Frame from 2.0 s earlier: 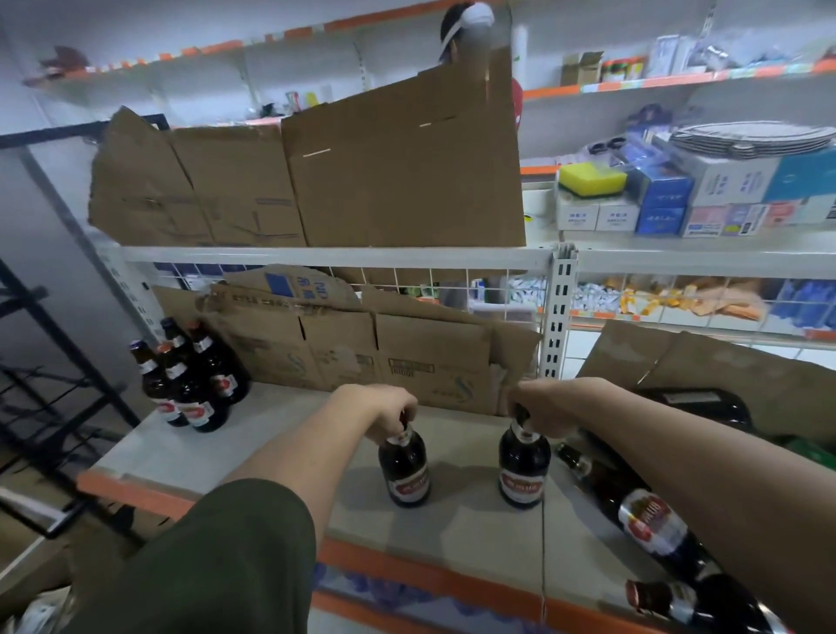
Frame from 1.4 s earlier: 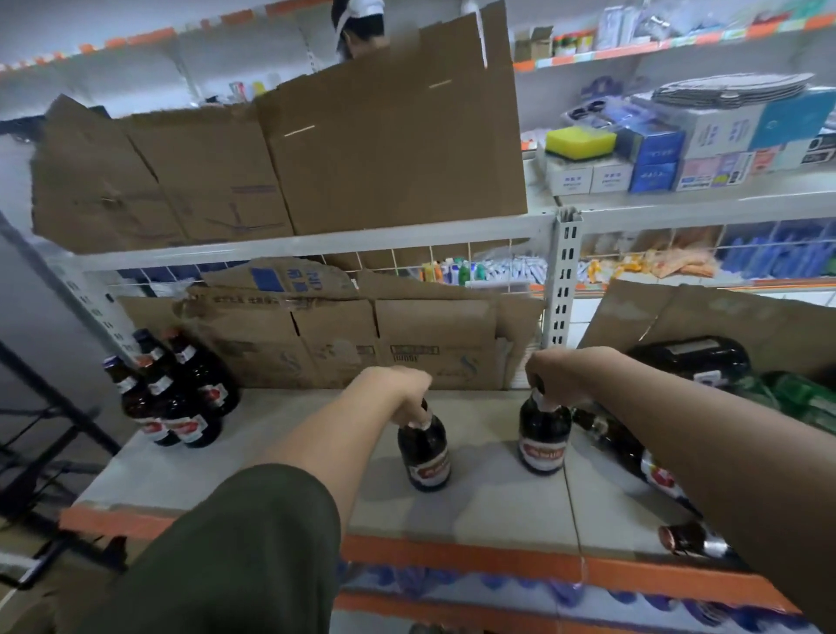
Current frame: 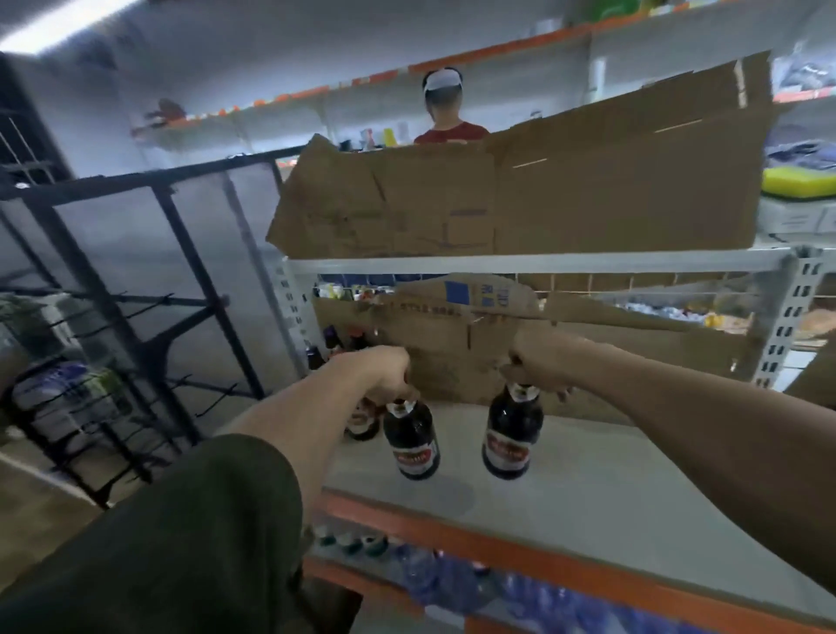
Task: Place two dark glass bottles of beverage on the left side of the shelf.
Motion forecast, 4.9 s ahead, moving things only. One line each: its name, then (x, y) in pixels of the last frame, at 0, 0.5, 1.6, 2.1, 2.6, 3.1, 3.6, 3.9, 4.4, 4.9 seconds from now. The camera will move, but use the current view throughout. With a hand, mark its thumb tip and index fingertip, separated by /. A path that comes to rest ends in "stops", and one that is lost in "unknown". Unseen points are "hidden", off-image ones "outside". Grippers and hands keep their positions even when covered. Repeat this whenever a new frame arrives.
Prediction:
dark glass bottle with green cap: (411, 437) (326, 430) (326, 436) (327, 436) (325, 436) (326, 436) (331, 438) (329, 438) (328, 437) (324, 434)
dark glass bottle with orange cap: (512, 431) (380, 404) (283, 415) (278, 411) (279, 412) (283, 413) (283, 414) (280, 413) (283, 418) (272, 417)
left hand: (417, 393)/(389, 400) (305, 384)/(291, 389) (291, 384)/(293, 383) (294, 383)/(304, 376) (294, 382)/(299, 378) (292, 383)/(299, 379) (295, 382)/(299, 385) (297, 380)/(304, 382) (289, 383)/(298, 385) (288, 386)/(301, 365)
right hand: (509, 370)/(535, 382) (387, 364)/(401, 367) (307, 389)/(324, 383) (313, 392)/(315, 380) (311, 393)/(315, 383) (310, 392)/(321, 385) (310, 388)/(323, 382) (310, 392)/(318, 391) (311, 401)/(324, 395) (301, 403)/(321, 389)

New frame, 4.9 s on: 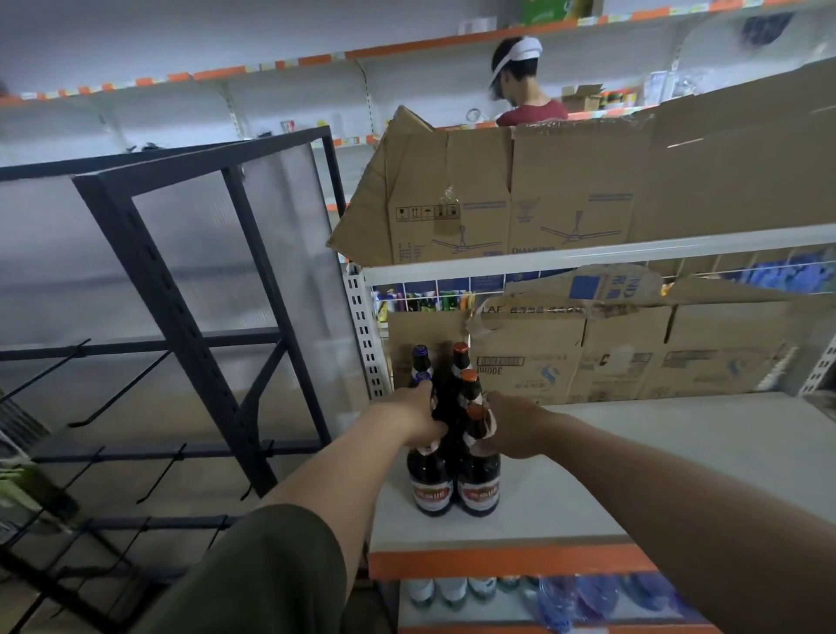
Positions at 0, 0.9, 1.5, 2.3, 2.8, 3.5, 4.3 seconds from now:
dark glass bottle with green cap: (430, 476) hidden hidden hidden (372, 466) stops
dark glass bottle with orange cap: (478, 475) hidden hidden hidden hidden (432, 438) (432, 438)
dark glass bottle with green cap: hidden outside outside outside outside (752, 459) (604, 409)
dark glass bottle with orange cap: hidden outside outside outside outside (835, 447) (675, 396)
left hand: (449, 428)/(434, 398) outside outside outside outside (721, 419)/(711, 422) (580, 371)/(578, 369)
right hand: (474, 446)/(483, 423) outside outside outside outside (788, 406)/(794, 399) (653, 367)/(654, 361)

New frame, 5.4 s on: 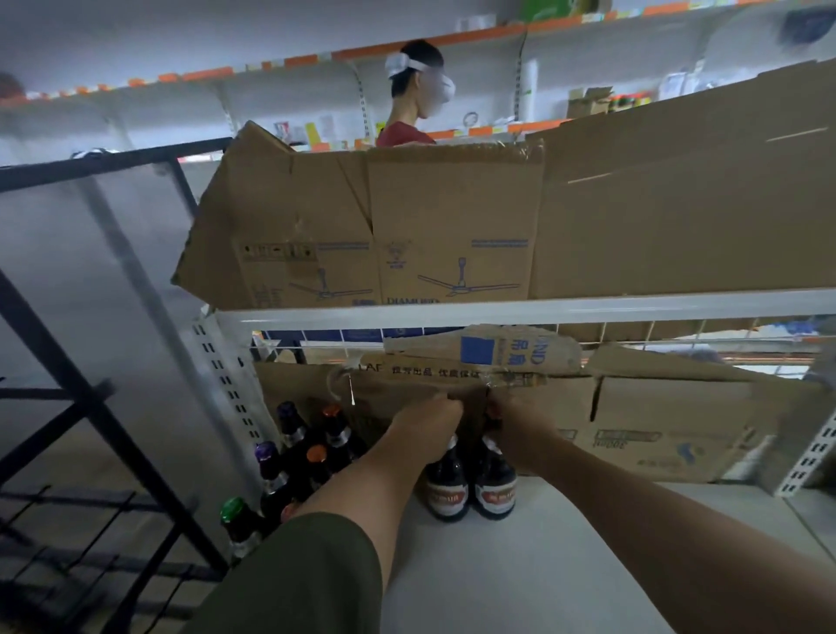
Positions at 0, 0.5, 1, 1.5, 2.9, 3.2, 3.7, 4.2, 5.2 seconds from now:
dark glass bottle with green cap: (444, 481) (441, 473) (443, 473) (444, 473) (443, 472) (441, 471) (444, 452) stops
dark glass bottle with orange cap: (494, 478) (488, 473) (490, 471) (490, 471) (489, 471) (489, 471) (492, 452) stops
left hand: (448, 432)/(451, 420) (447, 425)/(446, 416) (448, 425)/(447, 415) (449, 426)/(447, 418) (445, 421)/(445, 415) (446, 424)/(449, 413) (438, 404)/(421, 423) (726, 453)/(704, 440) outside
right hand: (491, 431)/(486, 408) (486, 419)/(484, 384) (484, 424)/(485, 388) (486, 424)/(488, 387) (485, 426)/(488, 388) (487, 423)/(490, 375) (520, 420)/(517, 382) outside outside

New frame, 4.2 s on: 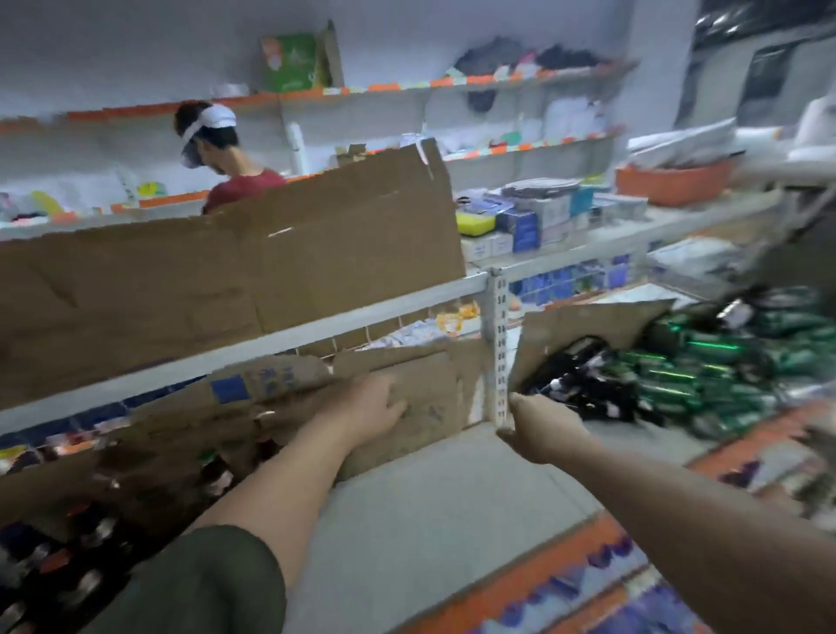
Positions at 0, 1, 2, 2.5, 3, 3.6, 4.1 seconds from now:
dark glass bottle with blue cap: (572, 362) (572, 362) (576, 354) (558, 368) (456, 508) (296, 568) (219, 563)
dark glass bottle with orange cap: hidden (620, 391) (587, 395) (590, 376) (535, 447) (390, 515) (297, 533)
left hand: (403, 403)/(397, 400) (591, 387)/(568, 374) (551, 375)/(539, 376) (529, 376)/(516, 383) (416, 492)/(405, 517) (252, 552)/(243, 569) (211, 523)/(196, 535)
right hand: (497, 424)/(513, 415) (670, 396)/(665, 378) (621, 419)/(605, 414) (581, 364)/(580, 370) (517, 408)/(518, 408) (368, 477)/(360, 472) (305, 479)/(289, 494)

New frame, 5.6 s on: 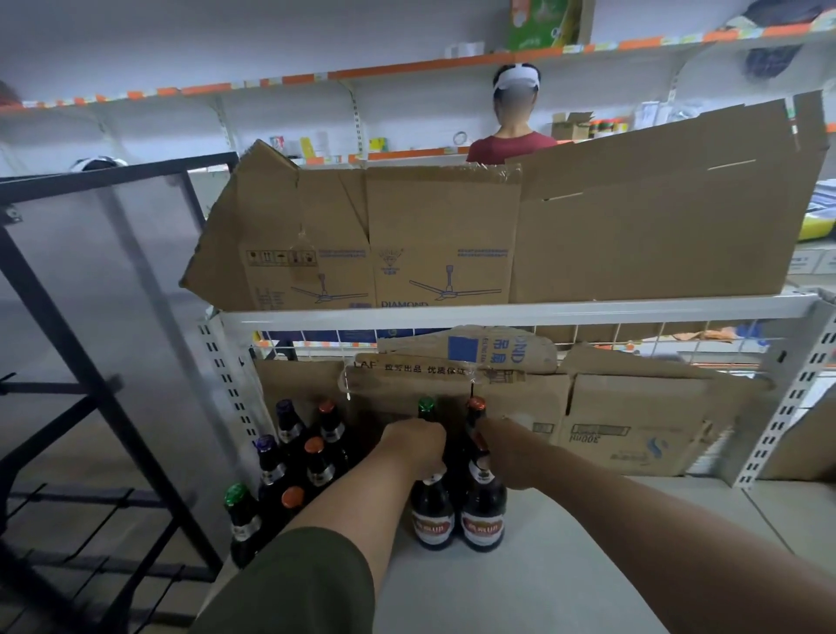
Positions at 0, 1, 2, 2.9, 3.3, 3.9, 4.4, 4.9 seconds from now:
dark glass bottle with orange cap: (482, 510) (481, 506) (483, 508) (480, 484) stops
left hand: (432, 466)/(429, 459) (442, 462)/(430, 452) (451, 468)/(435, 457) outside outside outside outside outside
right hand: (488, 459)/(479, 437) (482, 456)/(478, 436) (479, 465)/(476, 436) outside outside outside outside outside

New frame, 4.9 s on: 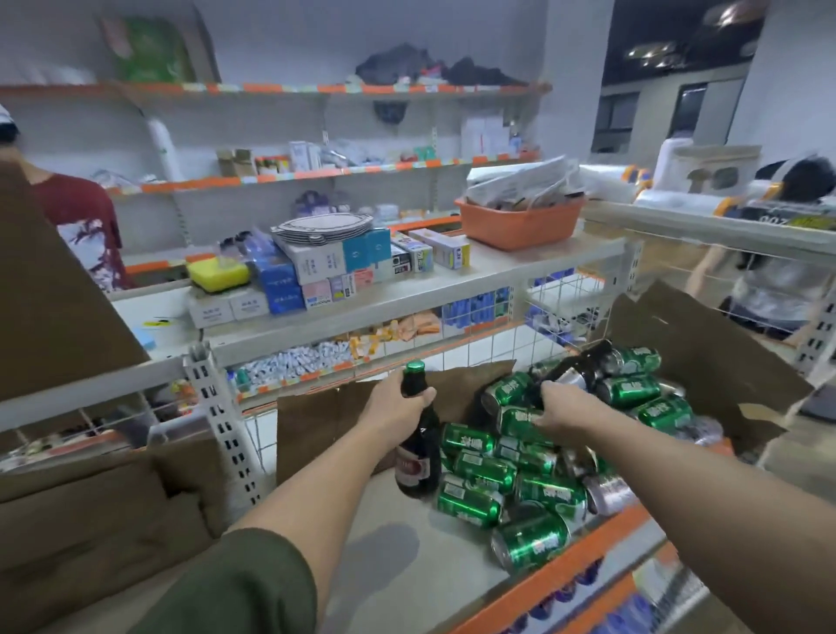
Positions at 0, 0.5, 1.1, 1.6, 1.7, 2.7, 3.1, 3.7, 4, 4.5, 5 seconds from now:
dark glass bottle with green cap: (417, 444) (490, 384) (466, 369) (429, 374) (410, 374) outside outside outside outside outside outside
dark glass bottle with blue cap: (575, 374) (575, 374) (564, 378) (552, 354) (537, 340) outside outside outside outside outside outside
left hand: (433, 386)/(422, 381) (505, 331)/(492, 329) (485, 318)/(471, 319) (440, 316)/(429, 317) (426, 315)/(414, 316) outside outside outside outside outside outside
right hand: (542, 416)/(546, 411) (591, 361)/(596, 364) (571, 349)/(588, 368) (529, 328)/(544, 328) (518, 316)/(532, 314) outside outside outside outside outside outside

